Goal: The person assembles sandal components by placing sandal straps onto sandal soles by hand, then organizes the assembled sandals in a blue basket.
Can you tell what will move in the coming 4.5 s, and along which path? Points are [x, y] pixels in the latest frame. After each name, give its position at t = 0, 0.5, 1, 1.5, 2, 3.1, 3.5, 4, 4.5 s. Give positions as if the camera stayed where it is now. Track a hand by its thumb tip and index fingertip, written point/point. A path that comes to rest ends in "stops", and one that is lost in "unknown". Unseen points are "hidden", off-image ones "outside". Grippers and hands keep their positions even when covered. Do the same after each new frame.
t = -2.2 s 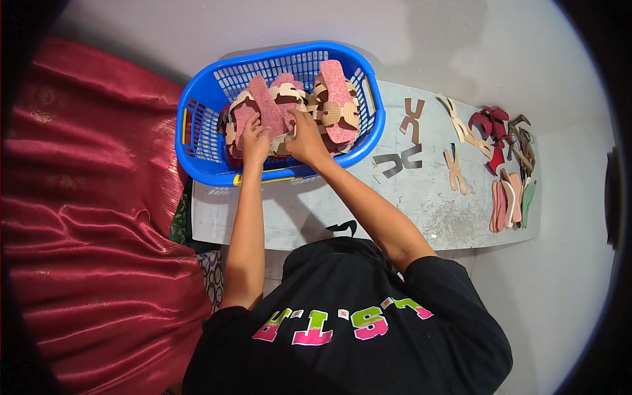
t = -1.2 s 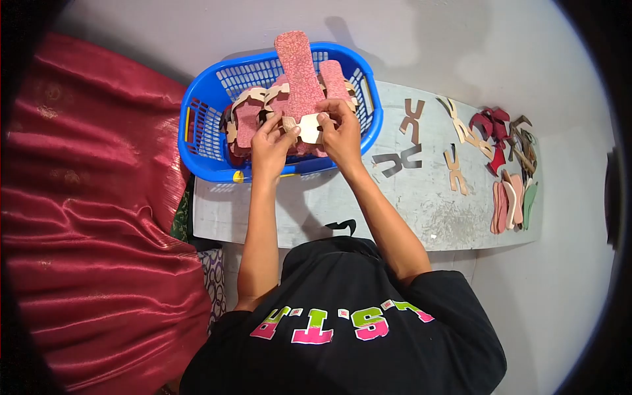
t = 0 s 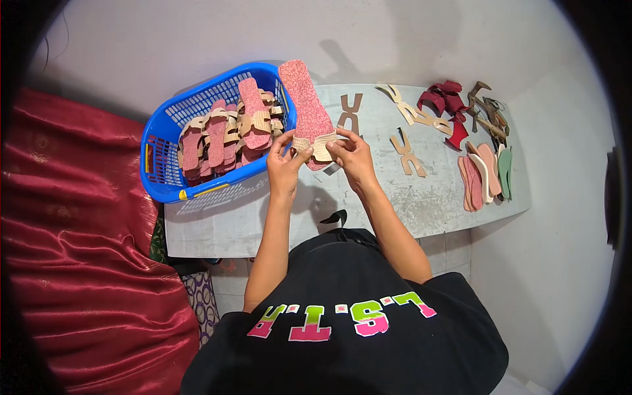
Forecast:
pink sandal with cream strap: [309, 114] [319, 115] [325, 117] [322, 124] [309, 122] [261, 133] [205, 126] [220, 125] [219, 120]
left hand: [312, 151]/[297, 133] [305, 146]/[301, 134] [317, 153]/[309, 136] [318, 153]/[310, 142] [314, 151]/[310, 143] [268, 161]/[260, 156] [202, 144]/[195, 136] [212, 138]/[203, 135] [212, 133]/[201, 132]
right hand: [328, 145]/[331, 132] [338, 143]/[340, 133] [340, 146]/[344, 136] [336, 152]/[343, 140] [332, 147]/[333, 137] [282, 158]/[293, 146] [208, 149]/[218, 128] [218, 149]/[224, 124] [215, 147]/[224, 125]

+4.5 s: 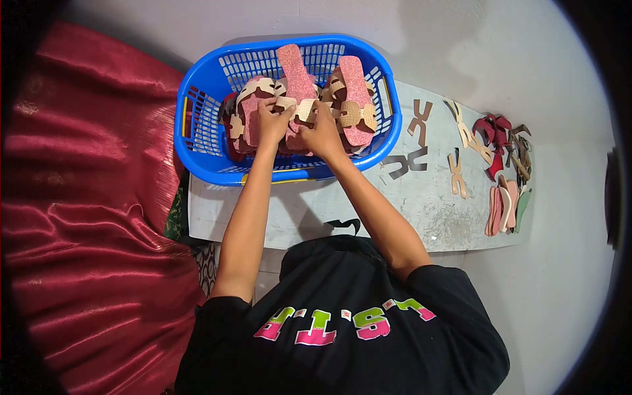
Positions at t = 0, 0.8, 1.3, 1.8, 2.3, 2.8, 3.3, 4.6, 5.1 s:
pink speckled insole: hidden hidden hidden hidden hidden [498, 209] [489, 205] [422, 194] [424, 185]
pink speckled insole: [496, 210] [496, 210] [496, 210] [496, 210] [496, 210] [496, 210] [489, 203] [422, 193] [443, 191]
left hand: [295, 108]/[274, 100] [280, 106]/[261, 99] [351, 198]/[351, 192] [421, 218]/[427, 205] [435, 214]/[439, 198] [495, 224]/[497, 217] [488, 208]/[485, 205] [428, 196]/[425, 190] [432, 198]/[430, 191]
right hand: [303, 128]/[317, 103] [305, 132]/[318, 96] [370, 191]/[375, 171] [435, 215]/[441, 202] [457, 228]/[458, 216] [495, 231]/[501, 226] [484, 216]/[484, 216] [439, 212]/[437, 209] [454, 211]/[453, 205]

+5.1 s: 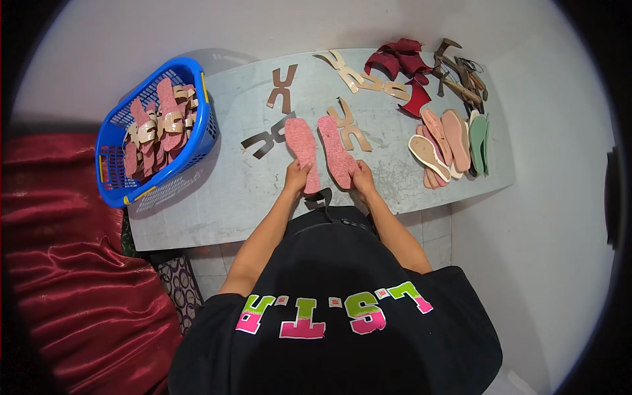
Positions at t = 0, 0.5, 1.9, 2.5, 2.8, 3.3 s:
pink speckled insole: [304, 153] [369, 147] [314, 160] stops
pink speckled insole: [337, 152] [393, 154] [402, 152] stops
cream H-shaped strap: [341, 69] [341, 69] [341, 69] [341, 69] [343, 70] [314, 115]
left hand: [311, 164]/[310, 157] [372, 160]/[374, 159] [311, 175]/[309, 172] [333, 84]/[331, 80] [335, 61]/[335, 66] [281, 110]/[284, 108]
right hand: [350, 170]/[347, 164] [406, 172]/[407, 163] [329, 185]/[329, 175] [358, 91]/[361, 89] [355, 89]/[358, 83] [343, 125]/[343, 121]

